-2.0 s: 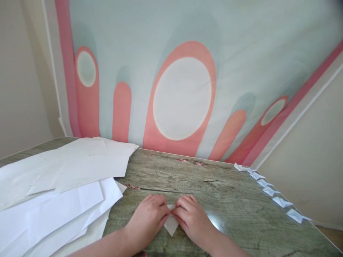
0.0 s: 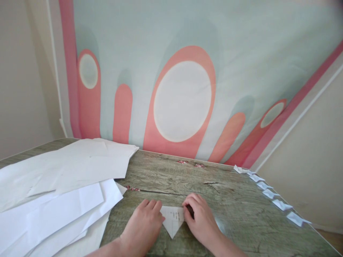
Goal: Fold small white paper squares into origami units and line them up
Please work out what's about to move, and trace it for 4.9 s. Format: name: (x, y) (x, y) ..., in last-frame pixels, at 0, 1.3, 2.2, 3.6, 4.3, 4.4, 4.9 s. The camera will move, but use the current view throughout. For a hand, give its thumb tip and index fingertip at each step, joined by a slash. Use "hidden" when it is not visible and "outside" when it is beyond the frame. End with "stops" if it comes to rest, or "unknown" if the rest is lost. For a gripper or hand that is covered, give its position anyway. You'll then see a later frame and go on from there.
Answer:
folded white paper triangle: (172, 218) (173, 231) (173, 212) (172, 207) (174, 206) stops
left hand: (161, 217)/(159, 223) (164, 229)/(171, 203) (159, 217)/(169, 216) (164, 206)/(164, 211) (170, 227)/(180, 209) (173, 238)/(180, 208) (175, 243)/(178, 207)
right hand: (188, 209)/(184, 210) (180, 226)/(180, 226) (181, 214)/(179, 218) (181, 209)/(182, 216) stops

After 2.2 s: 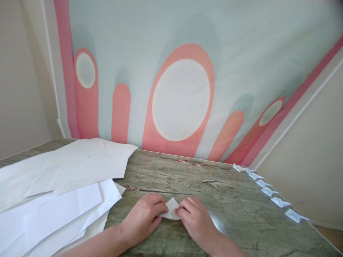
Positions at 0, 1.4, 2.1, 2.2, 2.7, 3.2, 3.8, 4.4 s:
folded white paper triangle: (172, 211) (171, 206) (173, 205) stops
left hand: (158, 216)/(168, 215) (163, 205)/(163, 210) (169, 226)/(179, 208) (172, 237)/(178, 207) (174, 242)/(177, 206) (172, 245)/(177, 209) (172, 253)/(178, 209) unknown
right hand: (180, 213)/(178, 217) (180, 207)/(181, 215) (180, 208)/(182, 214) (180, 208)/(182, 214) (180, 208)/(183, 214) (180, 208)/(183, 213) (180, 207)/(179, 208) (176, 220)/(173, 220)

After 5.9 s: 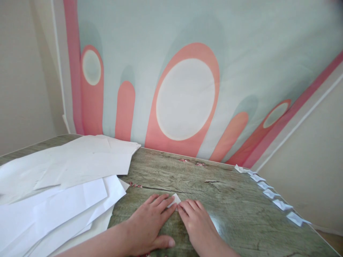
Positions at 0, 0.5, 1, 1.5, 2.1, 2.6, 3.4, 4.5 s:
left hand: (175, 248)/(180, 207) (169, 237)/(171, 203) (167, 233)/(163, 201) (166, 215)/(165, 203) (165, 207)/(167, 206) (166, 207)/(168, 206) (166, 203)/(168, 206) (168, 197)/(173, 191)
right hand: (181, 216)/(176, 210) (183, 216)/(178, 210) (189, 218)/(183, 215) (190, 213)/(185, 216) (183, 210)/(179, 205) (183, 210)/(178, 204) (181, 210)/(174, 204) (184, 200)/(178, 198)

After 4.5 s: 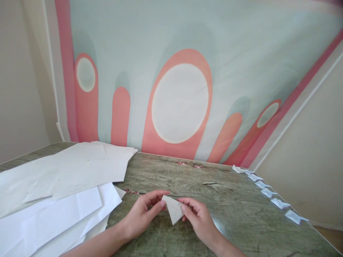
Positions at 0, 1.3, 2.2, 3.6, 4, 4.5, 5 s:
folded white paper triangle: (173, 209) (180, 213) (178, 207) (175, 202) stops
left hand: (166, 203)/(170, 196) (169, 213)/(173, 208) (167, 205)/(164, 214) (168, 204)/(167, 212) (167, 204)/(166, 213) (167, 204)/(167, 211) (166, 203)/(165, 211)
right hand: (182, 205)/(176, 203) (185, 207)/(183, 207) (194, 191)/(180, 209) (191, 200)/(182, 204) (191, 206)/(185, 212) (186, 208)/(186, 215) (186, 206)/(186, 214)

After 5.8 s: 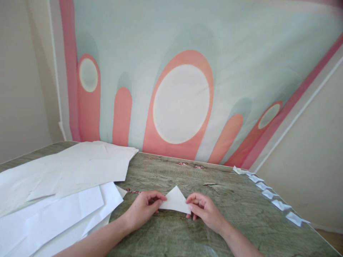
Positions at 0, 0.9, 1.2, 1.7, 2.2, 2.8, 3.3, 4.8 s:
folded white paper triangle: (175, 201) (175, 196) (175, 196) (174, 206) (171, 208) (168, 202) (165, 205) (169, 209)
left hand: (165, 201)/(167, 202) (168, 202)/(168, 205) (166, 201)/(165, 197) (167, 211)/(165, 216) (166, 212)/(162, 220) (167, 207)/(163, 214) (165, 211)/(163, 217) (164, 209)/(167, 216)
right hand: (188, 206)/(187, 206) (188, 200)/(185, 200) (187, 200)/(186, 197) (178, 212)/(179, 218) (177, 213)/(178, 221) (181, 204)/(182, 213) (182, 207)/(184, 210) (182, 212)/(174, 207)

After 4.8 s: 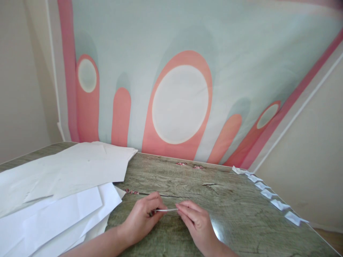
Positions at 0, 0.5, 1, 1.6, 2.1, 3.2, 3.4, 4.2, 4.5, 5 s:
folded white paper triangle: (168, 210) (168, 214) (170, 214) (169, 210) (170, 217) (178, 209) (179, 209) (176, 208) (175, 209) (174, 210)
left hand: (163, 210)/(166, 216) (160, 211)/(168, 215) (162, 211)/(170, 214) (159, 207)/(168, 209) (162, 209)/(170, 213) (169, 210)/(171, 205) (168, 211)/(171, 207) (168, 206)/(171, 203) (168, 207)/(170, 202) (168, 204)/(164, 209)
right hand: (180, 213)/(173, 207) (181, 215)/(173, 211) (184, 212)/(177, 206) (182, 209)/(175, 202) (180, 209)/(175, 204) (186, 200)/(183, 200) (186, 200)/(183, 200) (185, 200)/(183, 200) (184, 201)/(182, 198) (183, 202)/(181, 196)

